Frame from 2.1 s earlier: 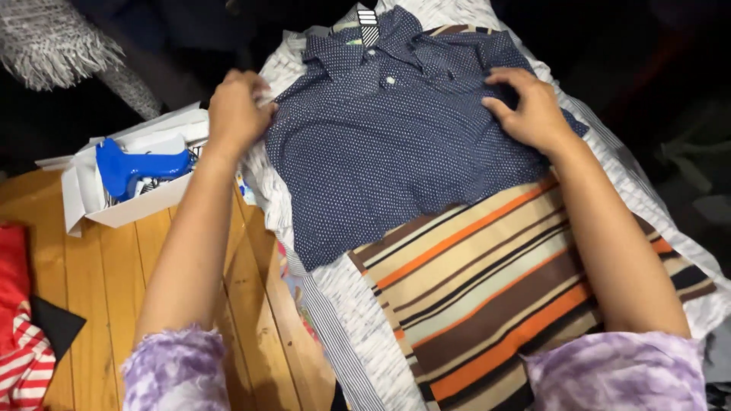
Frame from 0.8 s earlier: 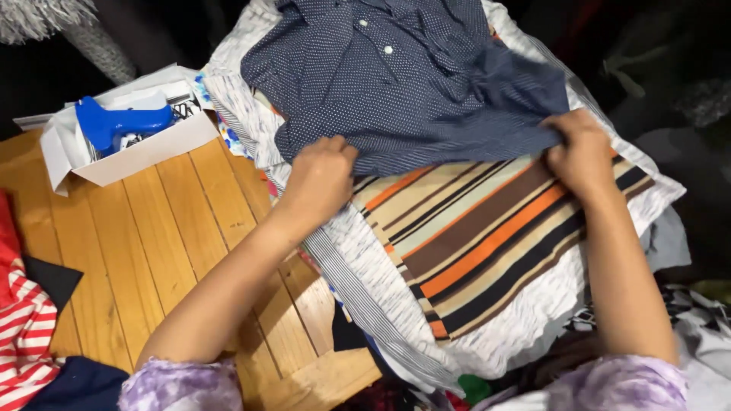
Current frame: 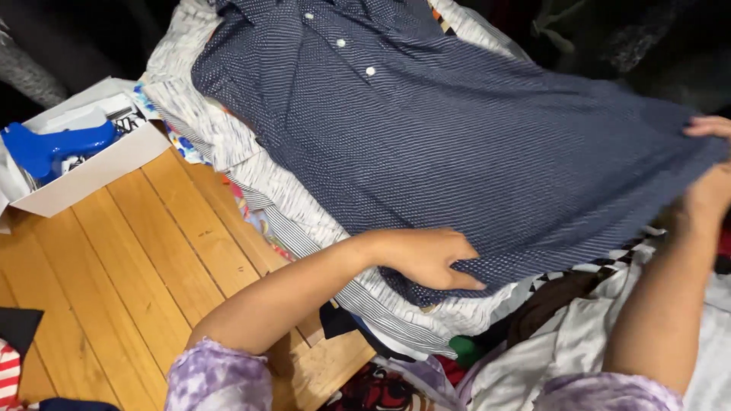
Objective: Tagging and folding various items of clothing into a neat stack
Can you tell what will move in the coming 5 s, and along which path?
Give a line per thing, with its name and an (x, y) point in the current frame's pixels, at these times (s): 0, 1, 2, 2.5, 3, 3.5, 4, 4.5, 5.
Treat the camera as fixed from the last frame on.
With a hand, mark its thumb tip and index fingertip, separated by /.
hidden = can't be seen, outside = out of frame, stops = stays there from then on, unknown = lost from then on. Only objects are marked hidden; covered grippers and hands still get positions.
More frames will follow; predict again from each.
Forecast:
navy polka-dot collared shirt: (440, 154) (420, 140) (380, 125) (364, 100) (358, 106) (350, 92) (358, 104) (357, 104) (363, 108)
left hand: (483, 292)/(444, 275) (357, 54)/(349, 43) (215, 42)/(200, 45) outside (227, 40)/(202, 67) (278, 46)/(286, 41) (189, 58)/(177, 56) (137, 28)/(145, 23) outside/(203, 32)
right hand: (672, 136)/(684, 137) (407, 3)/(424, 9) outside outside outside (271, 23)/(287, 9) (264, 13)/(264, 29) (266, 16)/(266, 32) outside

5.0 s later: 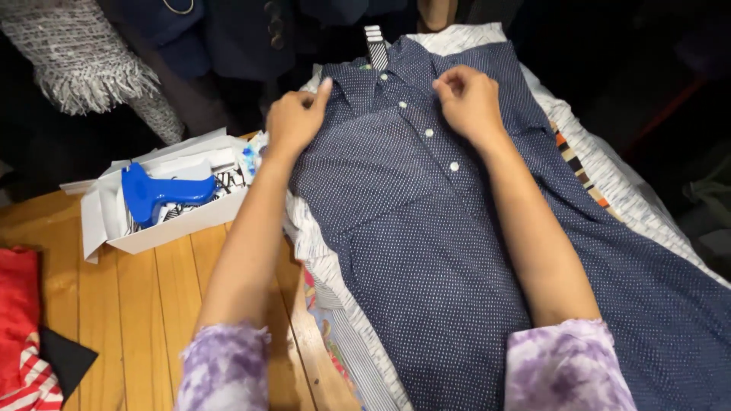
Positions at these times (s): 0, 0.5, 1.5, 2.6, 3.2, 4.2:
navy polka-dot collared shirt: (468, 228) (448, 202) (484, 235) (484, 276) (134, 385) (134, 385)
red, white and navy striped polo shirt: (25, 360) (25, 360) (25, 360) (25, 360) outside (37, 374)
left hand: (328, 82)/(321, 106) (331, 58)/(325, 46) (329, 130)/(313, 119) (371, 264)/(375, 254) (42, 332)/(13, 313) outside
right hand: (432, 81)/(435, 85) (418, 38)/(424, 26) (538, 130)/(552, 125) (563, 162)/(579, 128) (218, 257)/(223, 222) outside

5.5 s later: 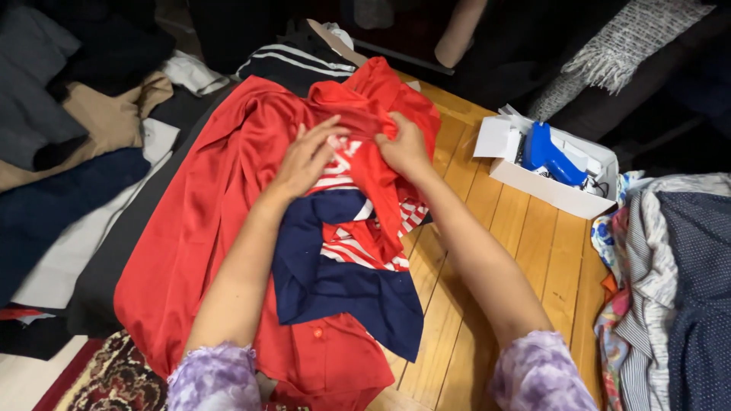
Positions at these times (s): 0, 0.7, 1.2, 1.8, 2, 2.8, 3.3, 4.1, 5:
red, white and navy striped polo shirt: (360, 205) (417, 235) (453, 259) (470, 284) (475, 286) (475, 326) (469, 320) (461, 277) (462, 286)
left hand: (338, 148)/(351, 134) (335, 146)/(327, 120) (361, 146)/(370, 122) (482, 284)/(485, 276) (493, 280)/(511, 257) (519, 307)/(535, 288) (513, 278)/(515, 283) (449, 177)/(449, 174) (466, 252)/(477, 239)
right hand: (373, 138)/(381, 115) (490, 220)/(491, 213) (560, 258)/(567, 246) (548, 328)/(529, 300) (561, 320)/(545, 305) (566, 298)/(566, 297) (580, 254)/(580, 242) (634, 233)/(627, 235) (514, 335)/(509, 329)

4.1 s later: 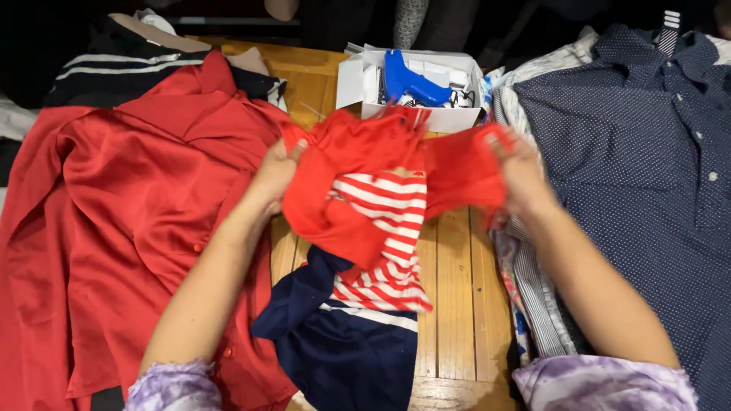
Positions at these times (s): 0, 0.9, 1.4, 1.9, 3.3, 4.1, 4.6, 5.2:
red, white and navy striped polo shirt: (377, 228) (380, 237) (368, 228) (395, 254) (390, 243) (394, 271) (392, 271) (389, 275)
left hand: (310, 139)/(313, 136) (330, 212)/(337, 195) (255, 168)/(224, 171) (345, 260)/(355, 241) (350, 212)/(349, 195) (361, 195)/(367, 183) (371, 187)/(377, 180) (372, 196)/(384, 176)
right hand: (483, 135)/(480, 138) (418, 269)/(412, 265) (397, 257)/(397, 246) (453, 233)/(444, 232) (428, 239)/(423, 215) (418, 184)/(401, 162) (402, 184)/(400, 178) (391, 170)/(388, 164)

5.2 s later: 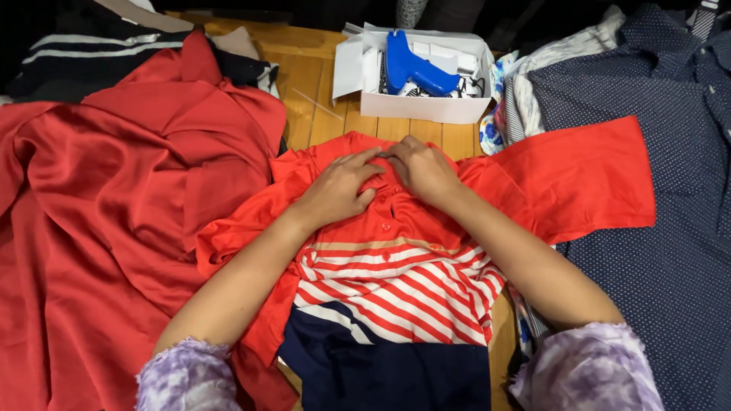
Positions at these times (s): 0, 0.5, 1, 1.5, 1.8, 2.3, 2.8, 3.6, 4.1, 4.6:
left hand: (372, 192)/(384, 170) (368, 191)/(383, 160) (367, 176)/(370, 166) (372, 172)/(381, 165) (385, 180)/(393, 173) (379, 176)/(388, 169) (379, 170)/(386, 163) (377, 169)/(382, 163) (378, 172)/(382, 163) (379, 170)/(379, 151)
right hand: (392, 162)/(388, 155) (426, 121)/(420, 115) (410, 197)/(400, 175) (410, 176)/(404, 175) (397, 161)/(392, 156) (394, 160)/(393, 147) (391, 162)/(391, 149) (379, 185)/(382, 160) (388, 171)/(381, 165) (391, 173)/(391, 156)

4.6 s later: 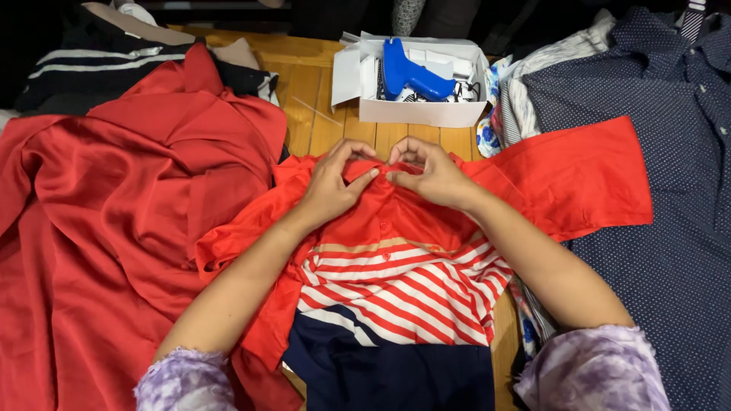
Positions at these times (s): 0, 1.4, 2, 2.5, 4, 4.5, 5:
blue tagging gun: (412, 74) (399, 67) (460, 41) (503, 133) (502, 139) (490, 145) (425, 176)
black-and-white striped tag: hidden hidden hidden hidden (395, 48) (365, 67) (365, 172)
left hand: (377, 176)/(376, 156) (347, 160)/(352, 141) (351, 155)/(352, 139) (380, 87)/(375, 79) (400, 64)/(379, 60) (371, 52)/(355, 56) (360, 162)/(366, 151)
right hand: (388, 178)/(388, 161) (413, 89)/(412, 55) (467, 78)/(479, 32) (469, 137)/(461, 125) (471, 143)/(466, 134) (457, 149)/(457, 136) (403, 181)/(409, 172)

